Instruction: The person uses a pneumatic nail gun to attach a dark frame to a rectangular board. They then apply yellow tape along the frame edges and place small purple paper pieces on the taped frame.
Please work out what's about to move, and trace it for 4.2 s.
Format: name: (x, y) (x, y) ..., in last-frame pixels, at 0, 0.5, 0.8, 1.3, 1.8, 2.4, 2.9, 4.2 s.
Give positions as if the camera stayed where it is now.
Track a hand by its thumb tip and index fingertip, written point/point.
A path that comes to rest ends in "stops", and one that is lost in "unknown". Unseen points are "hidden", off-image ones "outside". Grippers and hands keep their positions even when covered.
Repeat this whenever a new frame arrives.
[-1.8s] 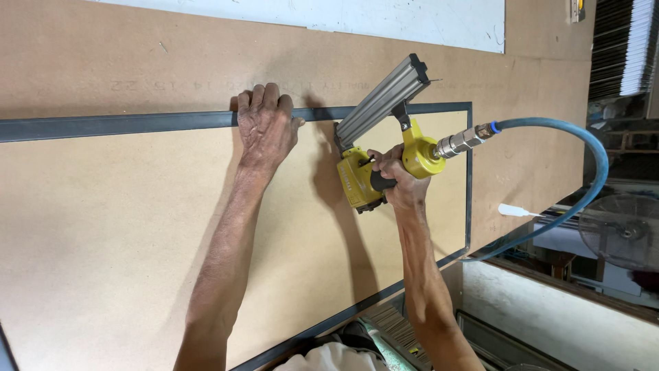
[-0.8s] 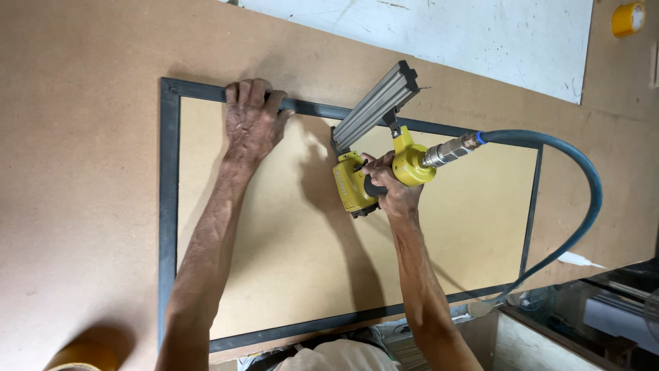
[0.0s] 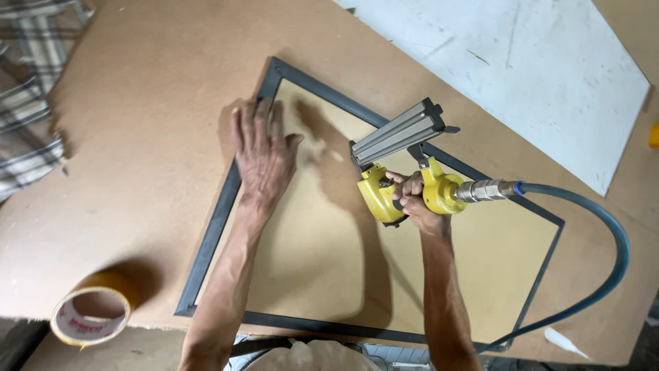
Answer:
yellow pneumatic nail gun: (402, 173) (360, 100) (362, 97) (343, 162) (342, 172) (315, 214) (339, 238) outside
left hand: (303, 133)/(278, 101) (243, 192)/(225, 189) (244, 192)/(228, 189) (250, 189)/(230, 183) (250, 190)/(228, 182) (228, 244)/(207, 240) (221, 238)/(202, 237) (311, 317)/(307, 311)
right hand: (404, 198)/(416, 190) (366, 135)/(377, 125) (371, 129)/(377, 118) (348, 198)/(354, 191) (344, 209)/(352, 205) (310, 258)/(308, 255) (335, 283)/(329, 270) outside

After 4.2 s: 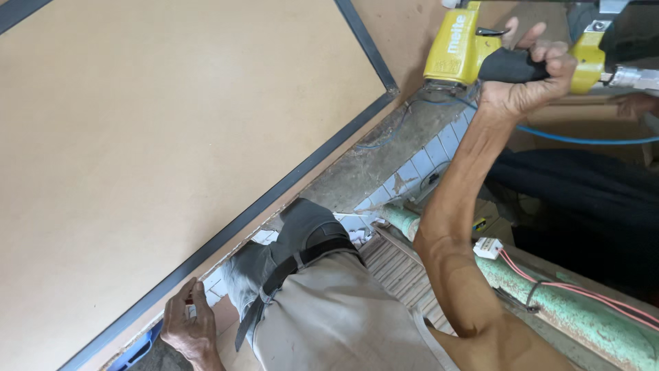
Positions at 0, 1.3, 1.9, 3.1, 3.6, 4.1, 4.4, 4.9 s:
yellow pneumatic nail gun: (510, 46) outside outside stops
rectangular board with dark frame: (134, 139) (134, 139) (134, 139) outside outside outside (131, 99) (143, 145)
left hand: (196, 284)/(190, 282) (324, 168)/(301, 150) (216, 236)/(207, 236) (167, 240)/(163, 236) unknown
right hand: (553, 55)/(549, 66) outside outside outside unknown

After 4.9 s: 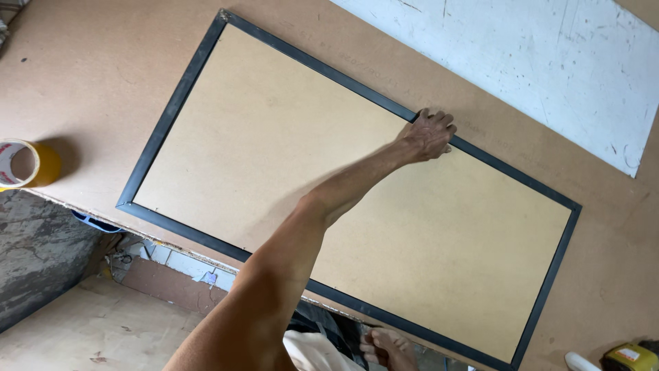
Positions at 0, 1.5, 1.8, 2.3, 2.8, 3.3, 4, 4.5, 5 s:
yellow pneumatic nail gun: (633, 360) (633, 360) (633, 360) (633, 360) outside outside (596, 240) (601, 235) (602, 233)
rectangular board with dark frame: (355, 196) (347, 217) stops
right hand: (379, 330)/(374, 330) outside outside outside outside outside (583, 273)/(588, 275) (588, 269)/(593, 269) (588, 268)/(595, 269)

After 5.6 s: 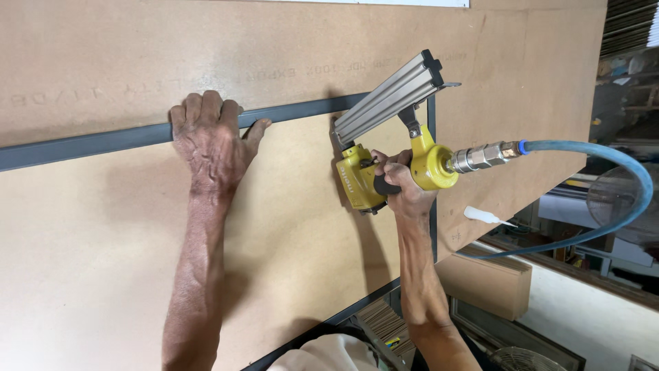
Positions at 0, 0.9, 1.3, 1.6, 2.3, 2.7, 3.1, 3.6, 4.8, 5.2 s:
yellow pneumatic nail gun: (389, 155) (339, 179) (253, 184) (253, 187) (167, 216) (4, 238) (37, 226) outside outside outside
left hand: (269, 126)/(232, 123) (266, 117)/(237, 104) (170, 133)/(138, 119) (182, 135)/(151, 123) (74, 143)/(35, 127) (4, 150)/outside (6, 145)/outside outside outside outside
right hand: (390, 167)/(398, 166) (345, 183)/(350, 182) (278, 186)/(284, 185) (282, 195)/(289, 189) (203, 219)/(205, 220) (85, 240)/(88, 239) (111, 235)/(113, 233) (31, 218)/(20, 210) outside outside

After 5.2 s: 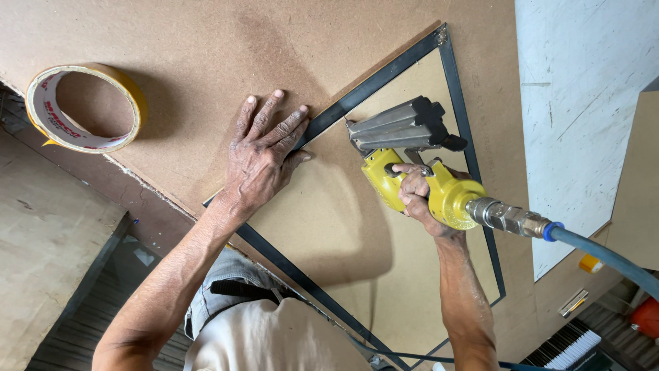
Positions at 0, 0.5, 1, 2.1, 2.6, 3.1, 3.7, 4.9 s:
yellow pneumatic nail gun: (412, 165) (369, 204) (335, 218) (412, 347) outside outside (452, 358) (452, 358)
small white glue bottle: outside outside outside outside outside outside (455, 345) hidden
left hand: (310, 162)/(307, 121) (287, 182)/(281, 136) (267, 194)/(260, 153) (237, 163)/(232, 155) (355, 262)/(341, 258) (408, 342)/(418, 335) (437, 337)/(451, 330) (221, 207)/(214, 198)
right hand: (407, 197)/(416, 202) (373, 236)/(387, 241) (345, 247)/(356, 254) (378, 354)/(384, 359) outside outside (427, 362)/(428, 357) (389, 281)/(391, 267)

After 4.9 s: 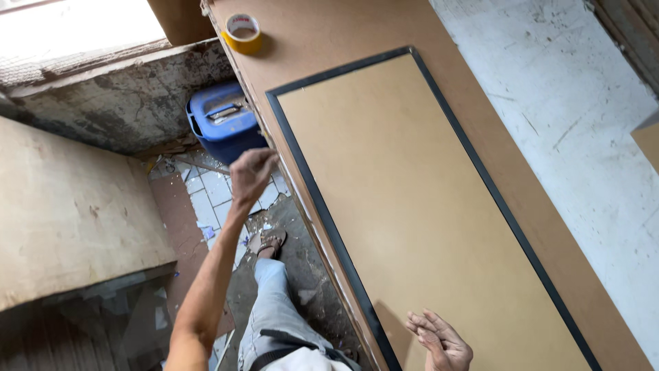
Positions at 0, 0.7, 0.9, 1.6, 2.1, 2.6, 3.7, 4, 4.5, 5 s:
roll of yellow tape: (243, 34) (243, 34) (243, 25) (482, 245) (495, 299) (496, 310) (503, 260) (501, 257) (508, 265) (510, 264)
red utility knife: hidden (233, 4) (224, 4) (390, 225) (401, 249) stops
left hand: (275, 160)/(273, 155) (222, 11)/outside (210, 12)/(214, 3) (375, 239)/(378, 216) (477, 286)/(477, 267) (420, 173)/(418, 172) (398, 50)/(388, 48) (394, 52)/(385, 44) (387, 58)/(386, 51) (396, 64)/(393, 63)
right hand: (421, 325)/(424, 309) (247, 51)/(244, 39) (243, 37)/(248, 36) (469, 259)/(463, 246) (478, 317)/(471, 298) (485, 330)/(479, 323) (502, 274)/(500, 270) (500, 272)/(498, 269) (506, 275)/(503, 273) (509, 275)/(504, 274)

